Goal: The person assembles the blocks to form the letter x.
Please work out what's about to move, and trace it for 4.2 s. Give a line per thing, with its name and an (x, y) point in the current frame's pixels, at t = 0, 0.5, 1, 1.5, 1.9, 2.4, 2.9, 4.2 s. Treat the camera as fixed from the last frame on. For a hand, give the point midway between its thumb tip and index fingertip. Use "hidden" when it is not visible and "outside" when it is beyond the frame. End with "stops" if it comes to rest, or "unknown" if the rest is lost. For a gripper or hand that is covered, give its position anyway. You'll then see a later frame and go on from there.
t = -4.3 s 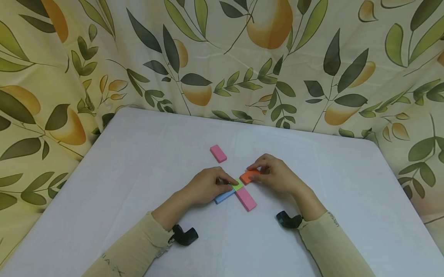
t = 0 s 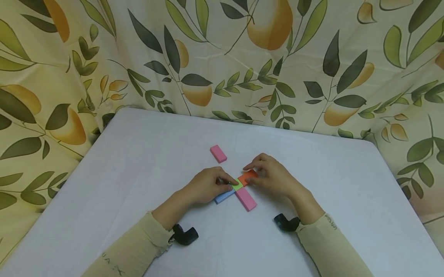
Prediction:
right hand: (253, 176) (250, 176) (250, 176) (252, 175) (252, 177) (252, 181) (253, 188) (248, 192)

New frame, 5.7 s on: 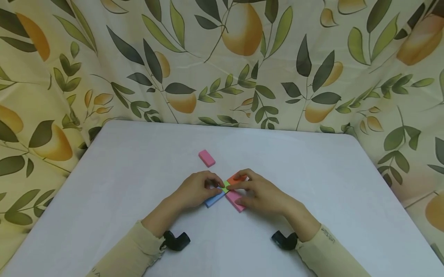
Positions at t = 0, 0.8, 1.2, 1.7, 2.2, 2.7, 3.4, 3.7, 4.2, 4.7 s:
left hand: (230, 189) (230, 189) (230, 189) (231, 188) (231, 186) (225, 178) (219, 168) (218, 163) (216, 158) (216, 156)

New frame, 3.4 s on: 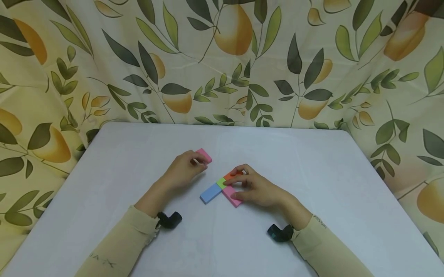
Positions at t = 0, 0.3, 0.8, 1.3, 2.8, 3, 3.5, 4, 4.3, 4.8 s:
left hand: (215, 165) (214, 161) (212, 156) stops

